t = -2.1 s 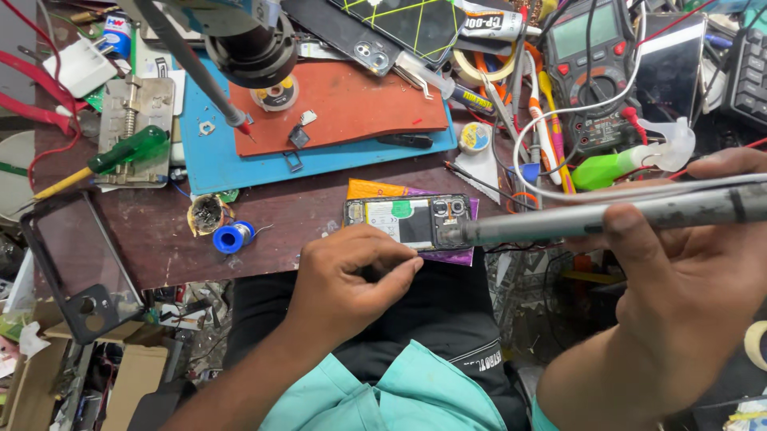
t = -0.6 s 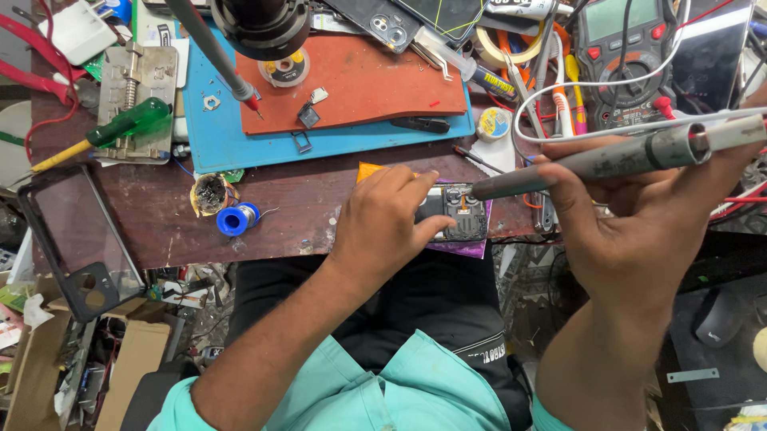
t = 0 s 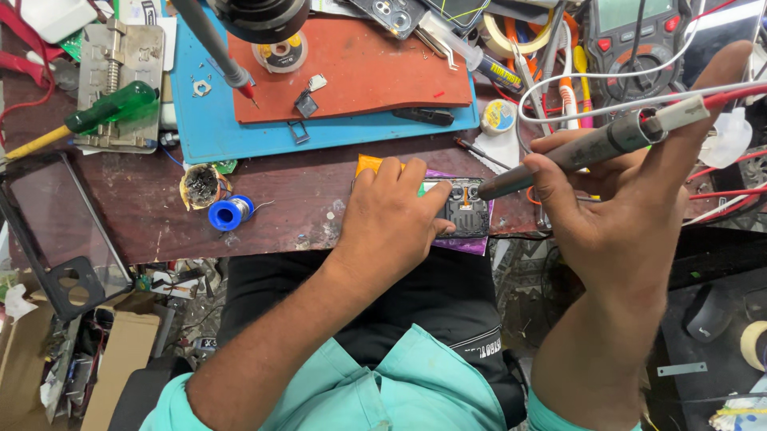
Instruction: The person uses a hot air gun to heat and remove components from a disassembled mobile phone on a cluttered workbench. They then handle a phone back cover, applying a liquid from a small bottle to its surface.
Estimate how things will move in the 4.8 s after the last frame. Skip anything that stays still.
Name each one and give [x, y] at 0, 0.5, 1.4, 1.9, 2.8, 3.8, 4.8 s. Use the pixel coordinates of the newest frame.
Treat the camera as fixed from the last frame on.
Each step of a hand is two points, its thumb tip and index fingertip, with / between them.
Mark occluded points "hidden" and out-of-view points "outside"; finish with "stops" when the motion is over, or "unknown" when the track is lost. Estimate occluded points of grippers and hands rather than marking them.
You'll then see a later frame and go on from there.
silver electric screwdriver: [587, 151] [576, 151] [624, 145] [565, 110] [423, 76] stops
black phone back cover: [386, 12] [386, 12] [386, 12] [386, 12] [386, 12] outside [365, 315]
left hand: [451, 233]/[444, 192] [449, 234]/[444, 191] [451, 237]/[444, 192] [438, 250]/[431, 192] [431, 251]/[433, 192] [382, 285]/[374, 265] [370, 373]/[397, 261]
right hand: [551, 174]/[711, 114] [526, 167]/[660, 77] [585, 145]/[697, 88] [639, 102]/[616, 97] [501, 112]/[471, 100] outside [416, 321]/[413, 302]

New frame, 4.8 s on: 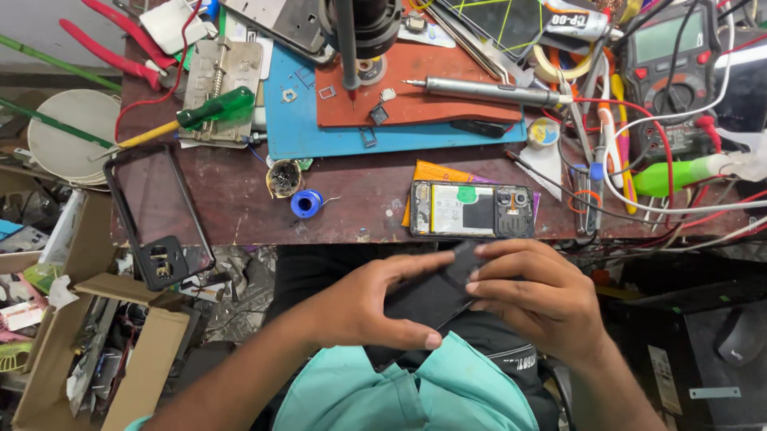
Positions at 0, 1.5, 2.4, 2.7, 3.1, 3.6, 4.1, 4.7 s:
black phone back cover: [425, 302] [410, 347] [404, 344] [406, 342] [404, 326] [401, 333] [405, 333] [418, 357]
left hand: [436, 349]/[454, 255] [418, 353]/[422, 295] [416, 331]/[413, 280] [417, 329]/[416, 278] [427, 331]/[418, 278] [423, 332]/[421, 281] [427, 338]/[426, 283] [433, 368]/[446, 321]
right hand: [474, 308]/[475, 288] [461, 375]/[454, 354] [459, 347]/[450, 334] [457, 343]/[452, 335] [450, 336]/[447, 328] [450, 343]/[450, 330] [457, 355]/[453, 339] [470, 376]/[465, 362]

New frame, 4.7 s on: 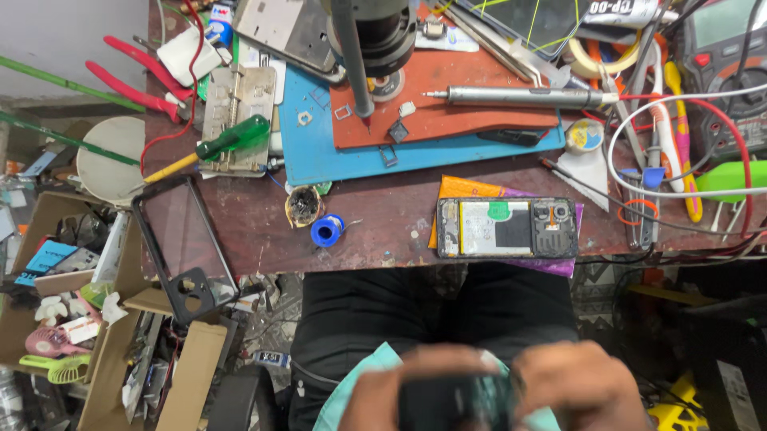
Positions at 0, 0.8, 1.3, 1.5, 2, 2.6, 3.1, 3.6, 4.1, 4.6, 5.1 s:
black phone back cover: [455, 405] [480, 414] [493, 419] [489, 412] [492, 412] [493, 412] [440, 356] [433, 336] [426, 334] [418, 325] [429, 339]
white tissue: [585, 174] [585, 174] [637, 126] [644, 205] [569, 208] [548, 209] [600, 153] [614, 144] stops
left hand: [474, 417]/[486, 364] outside/[529, 420] [480, 421]/[510, 402] [480, 423]/[507, 391] [479, 421]/[510, 392] [478, 421]/[514, 391] [464, 341]/[463, 309] [453, 321]/[448, 293] [446, 325]/[436, 292] [440, 322]/[428, 294] [450, 323]/[441, 302]
right hand: [517, 424]/[510, 408] [627, 202]/[638, 192] [637, 153]/[655, 157] [647, 199]/[666, 207] [577, 222]/[575, 205] [558, 231]/[544, 212] [602, 168]/[607, 140] [481, 347]/[477, 329] [463, 348]/[464, 343] [460, 346]/[464, 330] [473, 355]/[468, 345]

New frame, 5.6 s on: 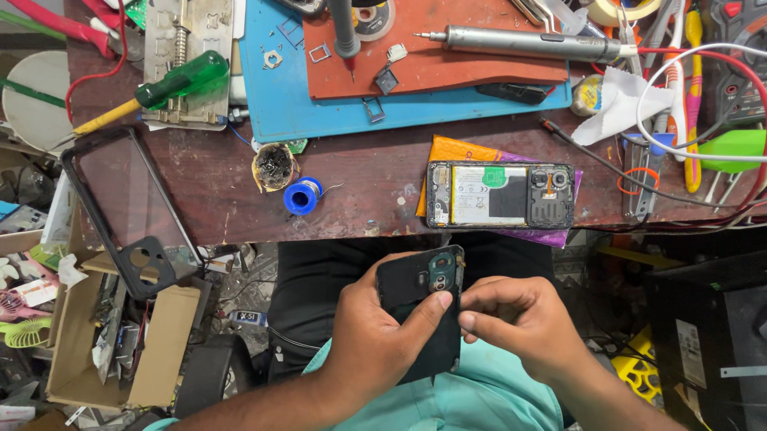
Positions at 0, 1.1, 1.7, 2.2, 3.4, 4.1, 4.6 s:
black phone back cover: [421, 311] [408, 296] [410, 302] [398, 298] [437, 273] [413, 283] [413, 300]
green spray bottle with white trigger: [737, 148] [737, 148] [737, 148] [737, 148] [703, 404] [451, 346] [444, 345]
left hand: [444, 299]/[436, 266] [433, 288]/[425, 260] [428, 282]/[421, 259] [414, 276]/[406, 256] [350, 219]/[426, 188] [356, 341]/[431, 215] [357, 349]/[429, 224]
right hand: [468, 322]/[462, 313] [450, 305]/[451, 300] [448, 305]/[449, 301] [434, 302]/[439, 301] outside/[759, 330] [459, 369]/[470, 294] [424, 359]/[452, 303]

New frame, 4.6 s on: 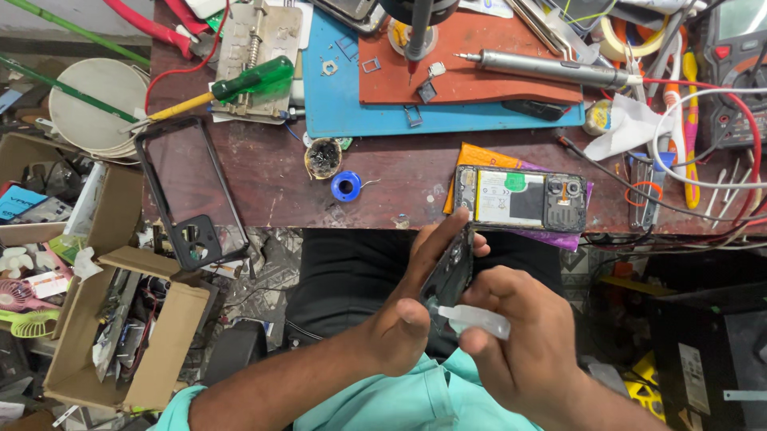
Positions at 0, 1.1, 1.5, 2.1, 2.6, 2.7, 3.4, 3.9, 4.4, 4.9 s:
black phone back cover: [448, 275] [405, 262] [388, 256] [390, 252] [418, 264] [424, 267] [460, 289] [475, 307] [485, 318] [486, 325]
green spray bottle with white trigger: [472, 322] [470, 316] [480, 302] [505, 287] [524, 284] [525, 285] [529, 292] [536, 294] [554, 287] [560, 291]
left hand: [403, 309]/[461, 214] [319, 329]/[366, 195] [289, 329]/[325, 187] [277, 278]/[331, 170] [332, 274]/[372, 181] [345, 269]/[384, 180] [411, 279]/[450, 206] [444, 297]/[475, 228] [468, 310]/[498, 247] [481, 321]/[513, 257]
right hand: [453, 335]/[477, 290] [448, 318]/[450, 274] [462, 303]/[459, 263] [489, 284]/[486, 235] [512, 273]/[502, 234] [511, 280]/[504, 232] [510, 291]/[510, 234] [516, 288]/[511, 239] [539, 288]/[538, 224] [551, 292]/[545, 228]

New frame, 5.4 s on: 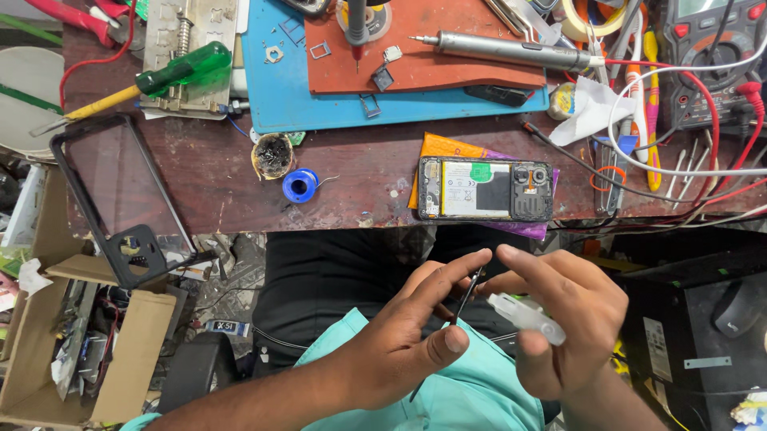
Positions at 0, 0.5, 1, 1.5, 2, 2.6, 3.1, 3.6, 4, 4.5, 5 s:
black phone back cover: [455, 321] [448, 323] [452, 314] [355, 255] [338, 247] [335, 248] [336, 256] stops
green spray bottle with white trigger: [527, 318] [525, 299] [523, 340] [537, 294] [443, 340] [481, 292] [463, 292] [464, 269] [485, 275] [508, 280] [539, 283]
left hand: [457, 339]/[485, 254] [450, 331]/[485, 256] [458, 346]/[478, 252] [263, 245]/[357, 168] [245, 244]/[341, 169] [239, 254]/[342, 172] [239, 273]/[343, 179] [236, 275]/[346, 177] [242, 275]/[347, 180] [246, 271]/[346, 181] [257, 268]/[348, 184]
right hand: [519, 326]/[508, 241] [516, 297]/[506, 236] [525, 353]/[500, 272] [566, 261]/[523, 228] [466, 338]/[430, 324] [479, 305]/[471, 269] [451, 301]/[457, 256] [451, 272]/[454, 236] [478, 276]/[479, 240] [504, 277]/[504, 242] [538, 274]/[536, 240]

